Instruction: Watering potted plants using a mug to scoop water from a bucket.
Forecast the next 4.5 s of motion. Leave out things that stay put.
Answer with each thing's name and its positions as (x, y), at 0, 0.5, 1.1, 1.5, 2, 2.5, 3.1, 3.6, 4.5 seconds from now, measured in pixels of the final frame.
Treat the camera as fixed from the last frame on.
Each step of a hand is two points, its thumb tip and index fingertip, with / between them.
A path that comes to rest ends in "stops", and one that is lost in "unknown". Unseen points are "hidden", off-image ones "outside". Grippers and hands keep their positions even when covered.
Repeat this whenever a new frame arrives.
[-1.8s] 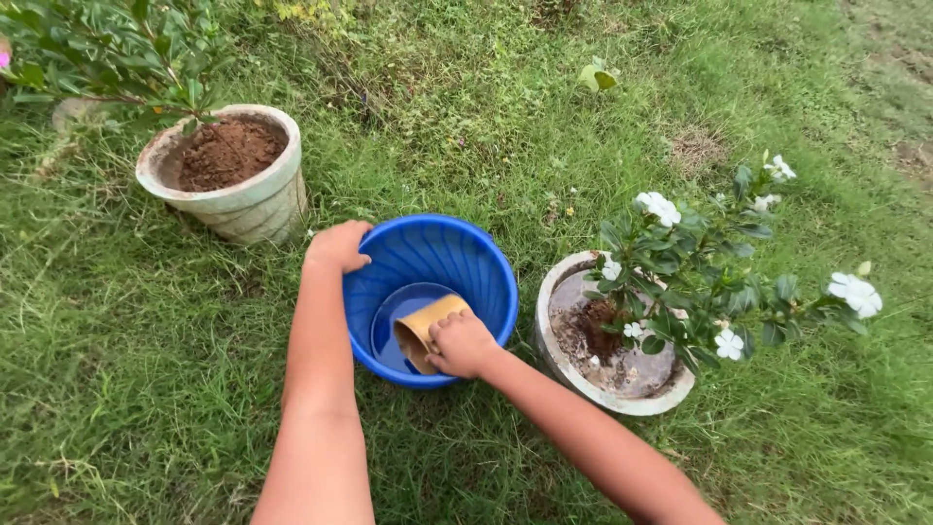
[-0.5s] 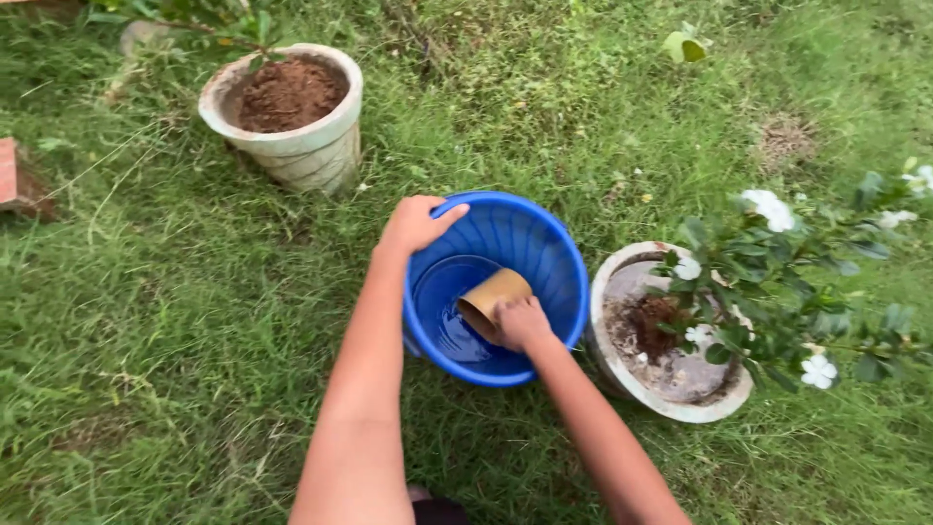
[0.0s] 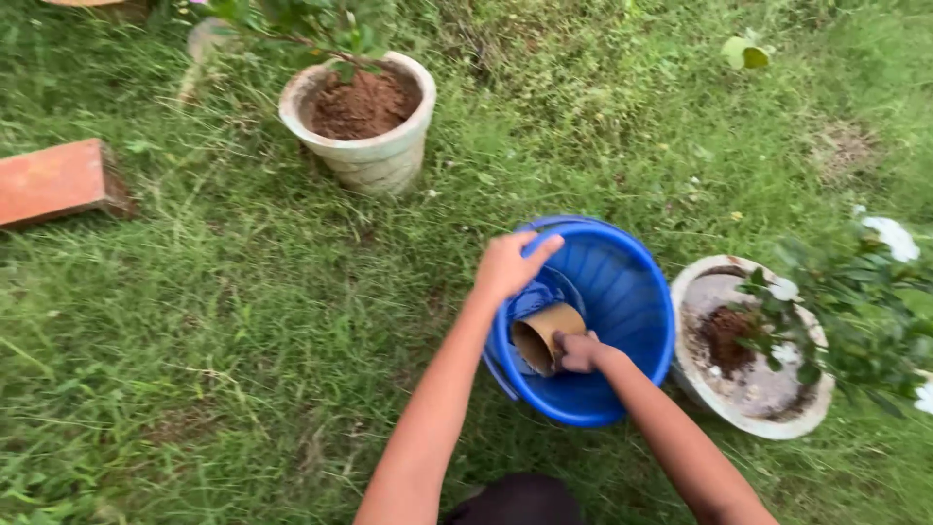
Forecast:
blue plastic bucket: (580, 321) (573, 325) (525, 307) (542, 313) (524, 198) stops
tan plastic mug: (547, 337) (540, 332) (549, 285) (548, 193) (533, 135) (505, 126) (476, 112) (446, 106) (475, 87)
left hand: (558, 243)/(542, 242) (552, 251)/(544, 247) (447, 246)/(449, 256) (466, 262)/(452, 267) (441, 211)/(410, 191) (390, 186)/(359, 167) (368, 135)/(349, 122) (376, 110)/(329, 76) (326, 79)/(282, 42)
right hand: (557, 362)/(558, 343) (548, 334)/(560, 331) (581, 270)/(592, 270) (582, 173)/(592, 172) (568, 108)/(575, 115) (546, 107)/(553, 113) (507, 104)/(516, 109) (477, 104)/(489, 110) (505, 74)/(508, 83)

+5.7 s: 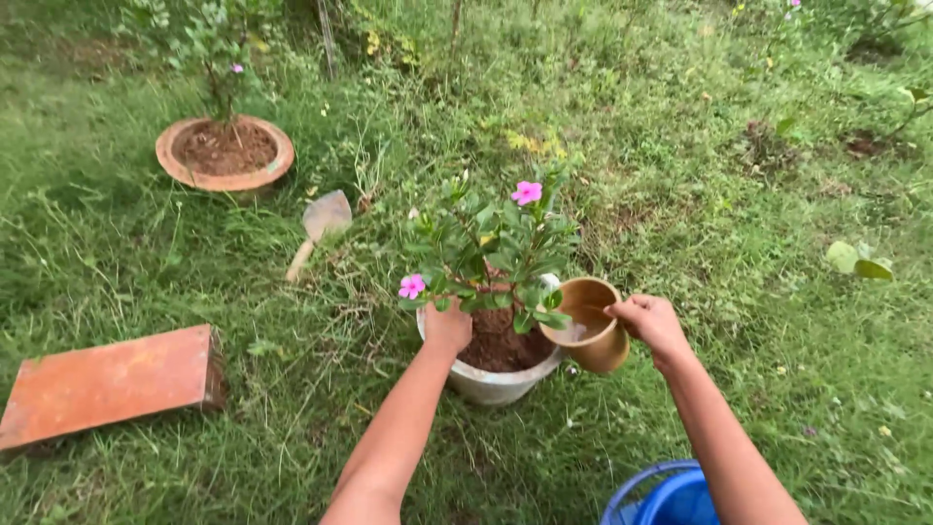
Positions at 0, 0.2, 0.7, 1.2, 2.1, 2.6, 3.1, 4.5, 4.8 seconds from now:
tan plastic mug: (588, 322) (584, 327) (585, 333) (589, 335) (586, 316) (595, 297) (574, 312) (591, 314) (589, 309)
left hand: (462, 328)/(460, 322) (465, 321)/(445, 306) (462, 317)/(443, 302) (467, 315)/(445, 301) (517, 307)/(488, 279) (536, 301)/(489, 289) (489, 314)/(488, 324) (447, 321)/(423, 303) (448, 321)/(424, 303)
right hand: (610, 308)/(621, 319) (606, 315)/(619, 325) (598, 320)/(613, 333) (601, 323)/(615, 334) (616, 303)/(619, 313) (628, 287)/(641, 301) (609, 300)/(620, 309) (584, 310)/(610, 316) (580, 312)/(612, 315)

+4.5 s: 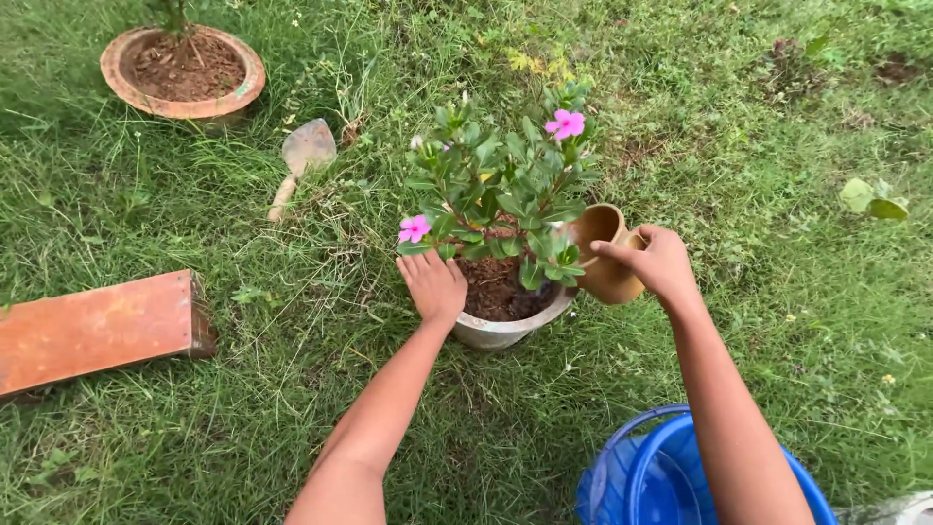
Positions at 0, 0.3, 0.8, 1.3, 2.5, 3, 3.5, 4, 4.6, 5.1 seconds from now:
blue plastic bucket: (685, 475) (685, 475) (685, 475) (685, 475) (699, 376) (690, 374) (696, 352) (677, 331) (766, 313) (755, 284)
tan plastic mug: (605, 254) (603, 248) (604, 240) (597, 230) (618, 221) (621, 228) (628, 210) (711, 252) (715, 291) (689, 294)
left hand: (449, 261)/(424, 242) (450, 260)/(424, 242) (451, 257)/(433, 246) (667, 482)/(638, 444) (616, 344)/(612, 329) (620, 337)/(613, 329) (626, 327)/(616, 315) (628, 305)/(600, 290) (686, 291)/(687, 264) (648, 298)/(658, 267)
right hand: (598, 249)/(625, 255) (594, 251)/(627, 255) (589, 256)/(626, 250) (585, 248)/(616, 243) (585, 252)/(617, 234) (595, 259)/(615, 243) (595, 262)/(615, 246) (731, 252)/(757, 260) (693, 304)/(720, 291) (681, 318)/(683, 314)

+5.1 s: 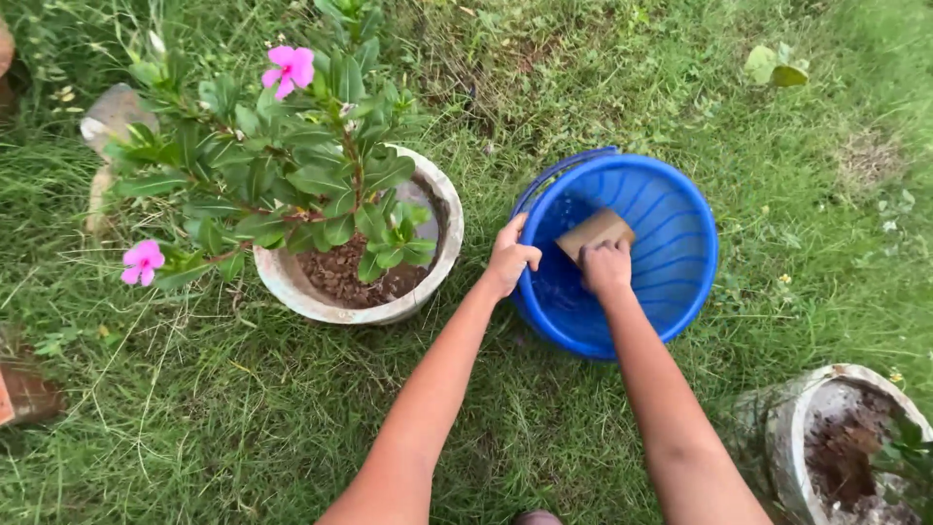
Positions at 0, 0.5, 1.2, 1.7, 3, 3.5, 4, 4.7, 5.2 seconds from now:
blue plastic bucket: (615, 257) (631, 255) (623, 210) (627, 195) (631, 218) (618, 275) (616, 360) (143, 391) (118, 339)
tan plastic mug: (595, 239) (567, 255) (624, 177) (619, 181) (606, 216) (647, 186) (674, 227) (539, 275) (491, 286)
left hand: (538, 261)/(546, 224) (543, 249)/(538, 219) (566, 230)/(554, 229) (573, 217)/(562, 200) (587, 251)/(562, 243) (549, 306)/(548, 313) (524, 340)/(519, 341) (69, 426)/(38, 372) (63, 379)/(31, 384)
right hand: (589, 266)/(590, 262) (573, 256)/(575, 253) (642, 191)/(653, 200) (642, 190)/(650, 197) (635, 225)/(640, 230) (688, 203)/(696, 212) (739, 233)/(755, 240) (598, 279)/(612, 277) (539, 282)/(562, 290)

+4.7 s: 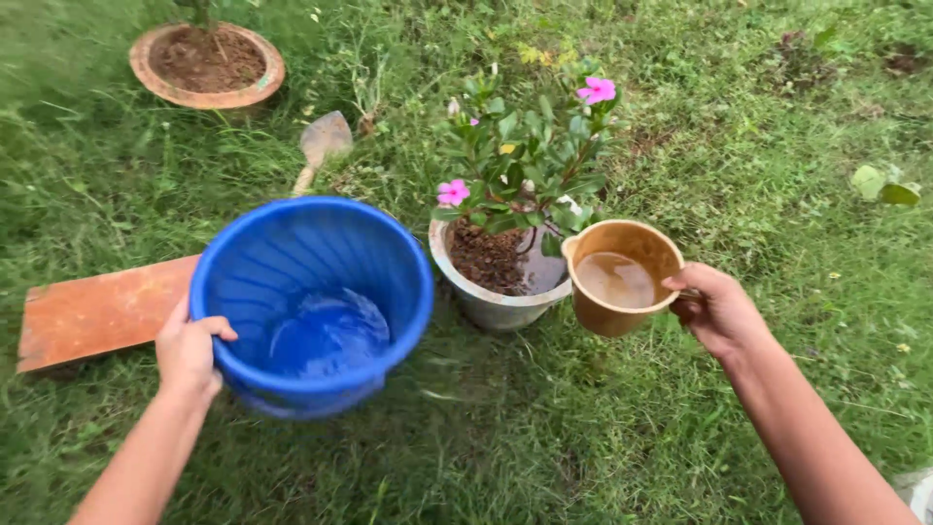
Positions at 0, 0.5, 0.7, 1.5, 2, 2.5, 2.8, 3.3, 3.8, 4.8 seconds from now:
blue plastic bucket: (311, 303) (282, 276) (292, 280) stops
tan plastic mug: (621, 274) (578, 279) (577, 280) (581, 283) (573, 278) (557, 266) (556, 267) (535, 264) (497, 257) (476, 277)
left hand: (235, 334)/(224, 289) (222, 308)/(196, 310) (220, 299)/(144, 285) (470, 306)/(467, 265) (469, 309)/(469, 264) (470, 310)/(469, 265) (470, 308)/(469, 264) (472, 293)/(459, 252) (488, 279)/(507, 282) (472, 253)/(470, 270)
right hand: (674, 281)/(686, 281) (621, 279)/(640, 288) (617, 275)/(636, 284) (618, 267)/(621, 274) (602, 256)/(604, 262) (591, 242)/(587, 244) (584, 243)/(584, 252) (568, 233)/(562, 245) (519, 275)/(512, 270) (528, 307)/(515, 288)

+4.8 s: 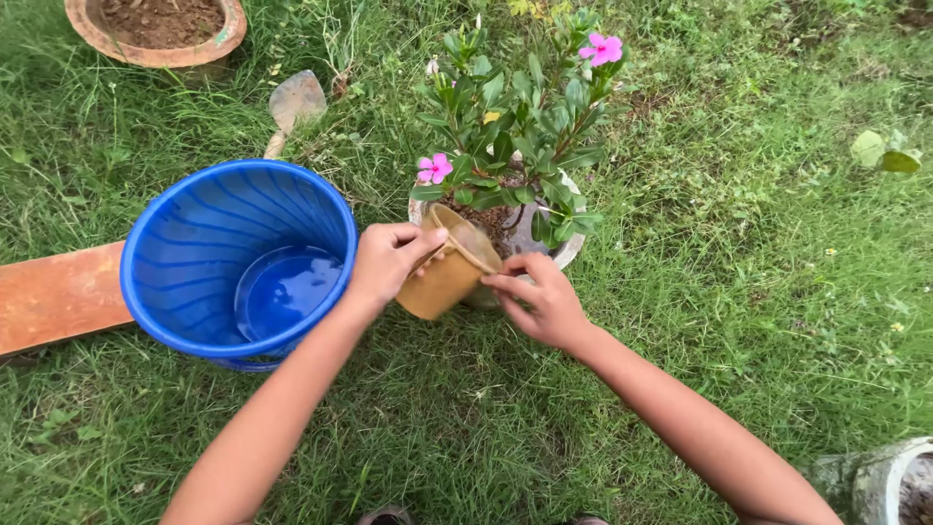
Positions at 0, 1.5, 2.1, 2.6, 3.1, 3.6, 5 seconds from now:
tan plastic mug: (445, 262) (422, 220) (403, 190) (408, 166) (390, 190) (216, 268) (309, 293)
left hand: (441, 235)/(440, 254) (433, 212)/(408, 205) (437, 206)/(415, 189) (443, 216)/(434, 191) (362, 177)/(349, 183) (281, 251)/(258, 257) (300, 287)/(290, 304)
right hand: (501, 296)/(487, 276) (522, 315)/(519, 259) stops

